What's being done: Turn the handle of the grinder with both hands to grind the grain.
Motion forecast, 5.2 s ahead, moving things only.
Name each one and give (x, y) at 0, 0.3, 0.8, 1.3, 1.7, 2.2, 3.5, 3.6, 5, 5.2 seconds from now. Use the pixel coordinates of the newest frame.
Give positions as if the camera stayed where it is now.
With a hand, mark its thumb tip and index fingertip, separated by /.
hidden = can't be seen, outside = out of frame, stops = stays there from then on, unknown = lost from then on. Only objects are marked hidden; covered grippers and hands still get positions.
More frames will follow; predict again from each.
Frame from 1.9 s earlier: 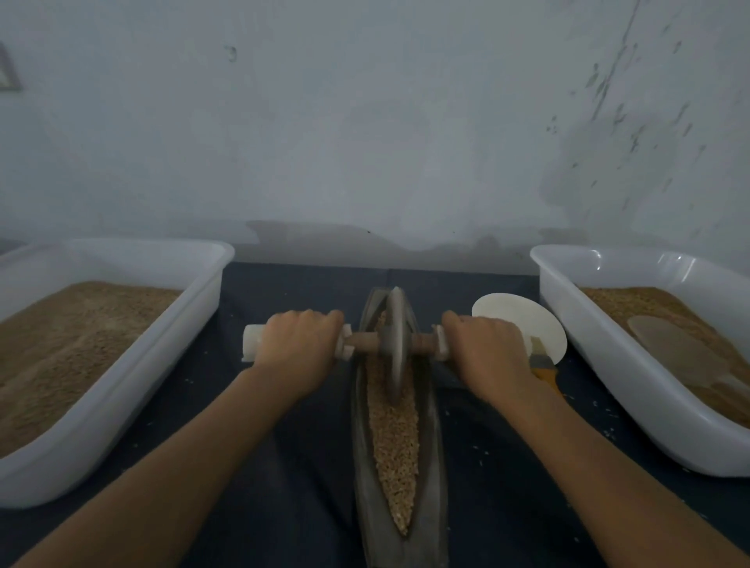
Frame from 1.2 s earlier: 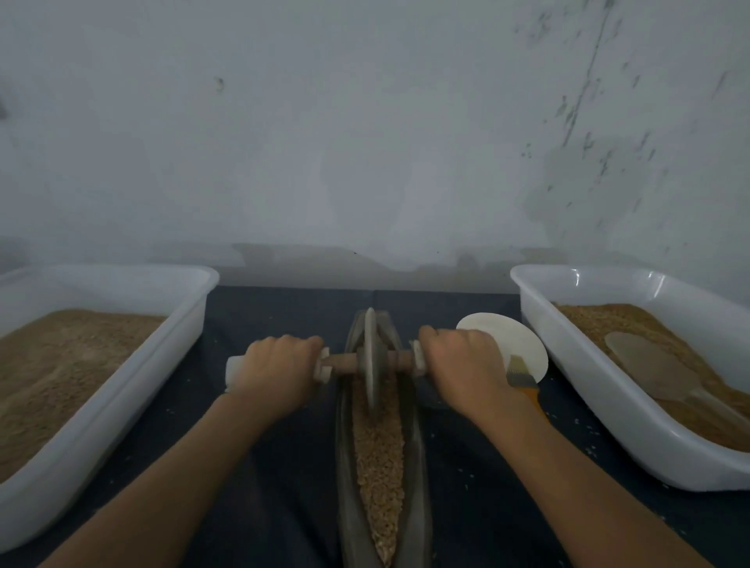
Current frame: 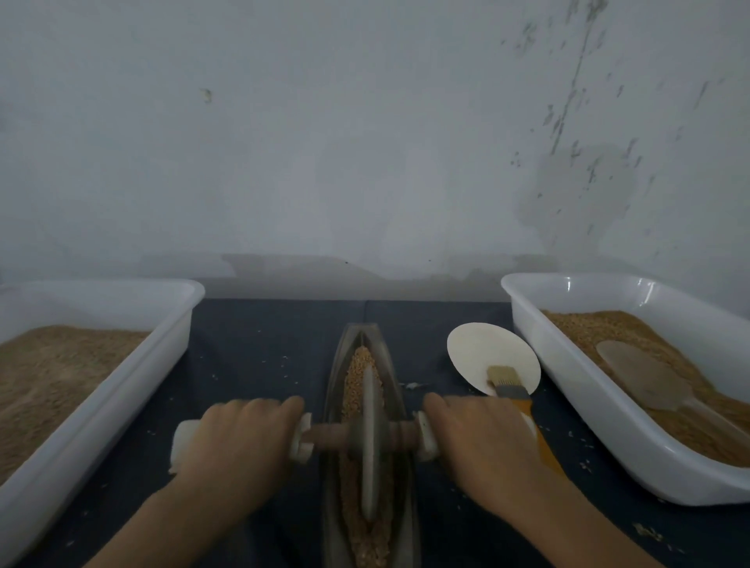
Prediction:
metal grinding wheel with wooden axle handle: (370, 437) (363, 377) (369, 422) (370, 469) (366, 377) (366, 452) (375, 462) (375, 476) (381, 475) (370, 423)
left hand: (302, 444)/(289, 432) (307, 386)/(300, 375) (309, 431)/(299, 416) (308, 475)/(296, 462) (311, 387)/(305, 373) (311, 455)/(296, 443) (321, 463)/(313, 433) (319, 475)/(316, 440) (302, 478)/(289, 457) (301, 433)/(301, 415)
right hand: (440, 432)/(435, 421) (413, 377)/(415, 365) (429, 422)/(423, 405) (438, 451)/(430, 436) (417, 378)/(417, 363) (434, 443)/(424, 424) (433, 453)/(429, 432) (436, 461)/(431, 441) (436, 475)/(441, 457) (440, 449)/(434, 420)

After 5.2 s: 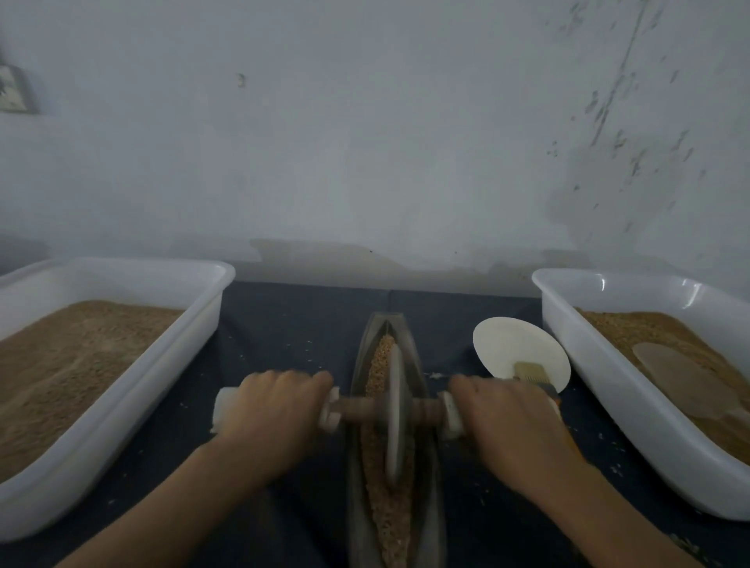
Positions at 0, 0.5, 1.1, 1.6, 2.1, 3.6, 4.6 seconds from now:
metal grinding wheel with wooden axle handle: (395, 411) (396, 457) (394, 406) (396, 359) (398, 444) (403, 442) (393, 352)
left hand: (327, 416)/(327, 398) (307, 486)/(297, 453) (325, 405)/(315, 395) (335, 362)/(329, 349) (318, 448)/(306, 433) (325, 437)/(312, 419) (335, 357)/(330, 349)
right hand: (464, 441)/(460, 412) (513, 505)/(498, 467) (469, 427)/(465, 402) (446, 365)/(456, 355) (495, 486)/(483, 448) (474, 475)/(478, 443) (446, 353)/(452, 341)

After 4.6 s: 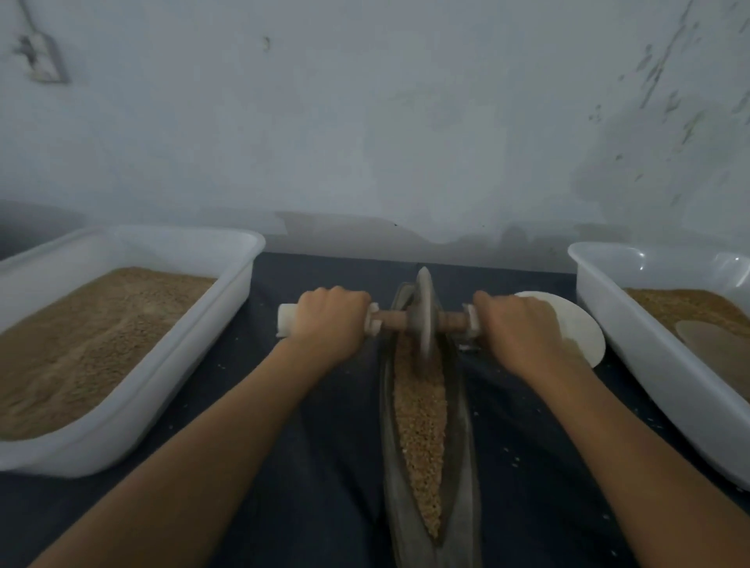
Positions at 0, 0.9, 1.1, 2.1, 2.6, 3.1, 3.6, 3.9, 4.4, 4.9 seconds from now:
metal grinding wheel with wooden axle handle: (423, 321) (431, 356) (441, 429) (425, 343) (424, 416) (420, 355) (425, 332) (419, 371) (416, 326) (434, 408)
left hand: (365, 325)/(360, 316) (364, 353)/(360, 338) (359, 423)/(346, 403) (363, 342)/(356, 330) (355, 423)/(349, 408) (364, 363)/(359, 348) (366, 333)/(364, 319) (366, 387)/(360, 370) (366, 329)/(363, 320) (366, 418)/(364, 387)
right hand: (477, 323)/(484, 311) (482, 371)/(492, 359) (545, 495)/(531, 445) (488, 356)/(492, 342) (495, 430)/(491, 402) (470, 363)/(470, 347) (466, 344)/(473, 330) (470, 373)/(468, 353) (461, 332)/(463, 316) (474, 405)/(480, 391)

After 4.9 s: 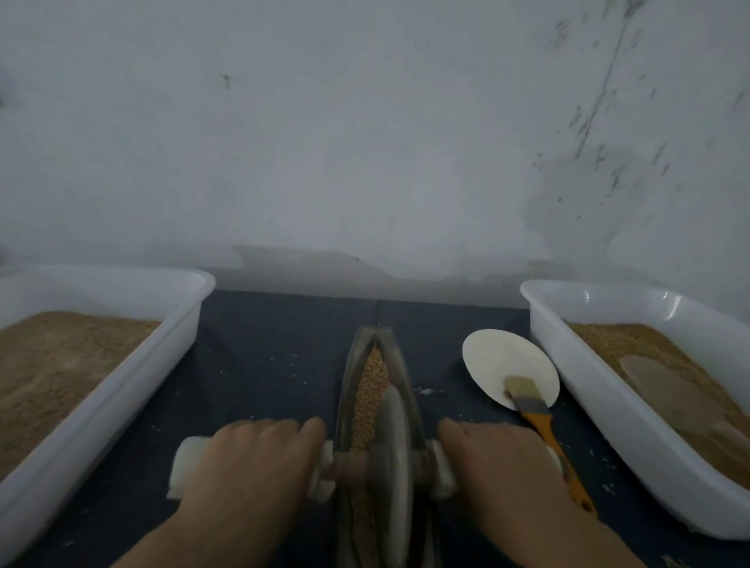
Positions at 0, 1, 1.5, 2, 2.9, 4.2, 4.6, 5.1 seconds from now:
metal grinding wheel with wooden axle handle: (394, 468) (373, 377) (390, 451) (403, 487) (395, 478) (395, 452) (382, 392) (397, 502)
left hand: (319, 486)/(318, 450) (316, 387)/(312, 376) (312, 457)/(305, 440) (316, 486)/(303, 464) (318, 468)/(296, 460) (314, 450)/(299, 437) (313, 396)/(303, 386) (319, 520)/(296, 483)
right hand: (436, 460)/(441, 444) (447, 416)/(442, 388) (448, 439)/(441, 424) (451, 487)/(465, 482) (481, 535)/(467, 481) (461, 482)/(464, 458) (450, 407)/(449, 391) (457, 513)/(473, 494)

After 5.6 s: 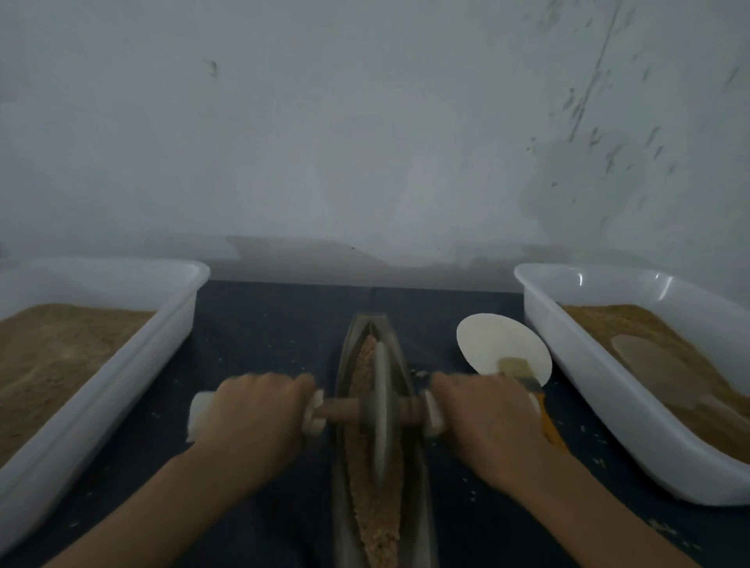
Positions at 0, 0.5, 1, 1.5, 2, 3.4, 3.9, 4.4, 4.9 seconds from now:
metal grinding wheel with wooden axle handle: (381, 411) (365, 365) (371, 394) (377, 430) (371, 367) (381, 366) (389, 477) (384, 411) (373, 367)
left hand: (315, 415)/(301, 405) (313, 379)/(306, 371) unknown
right hand: (435, 423)/(435, 403) (428, 377)/(426, 357) unknown

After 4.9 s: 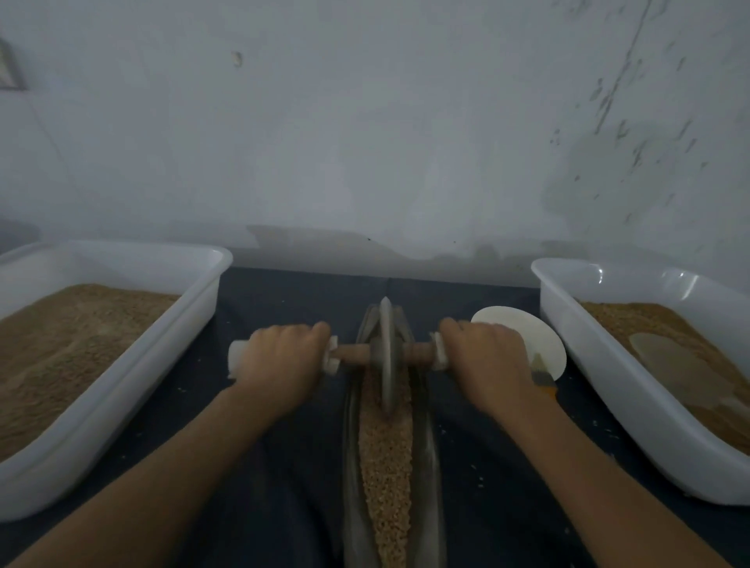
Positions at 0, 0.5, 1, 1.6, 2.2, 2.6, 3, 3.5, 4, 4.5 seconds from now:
metal grinding wheel with wooden axle handle: (387, 354) (404, 462) (397, 417) (389, 364) (392, 351) (398, 462) (383, 350) (385, 416) (395, 453) (387, 358)
left hand: (322, 360)/(317, 350) (327, 451)/(312, 430) (322, 415)/(315, 398) (320, 370)/(316, 355) (321, 353)/(318, 340) (320, 456)/(304, 441) (321, 359)/(318, 343) (319, 426)/(311, 412) (325, 450)/(304, 439) (320, 366)/(316, 350)
right hand: (455, 355)/(451, 342) (451, 460)/(468, 443) (462, 433)/(464, 405) (451, 368)/(455, 355) (454, 357)/(455, 347) (460, 461)/(463, 438) (445, 353)/(447, 343) (454, 413)/(447, 396) (459, 447)/(453, 426) (446, 360)/(446, 348)

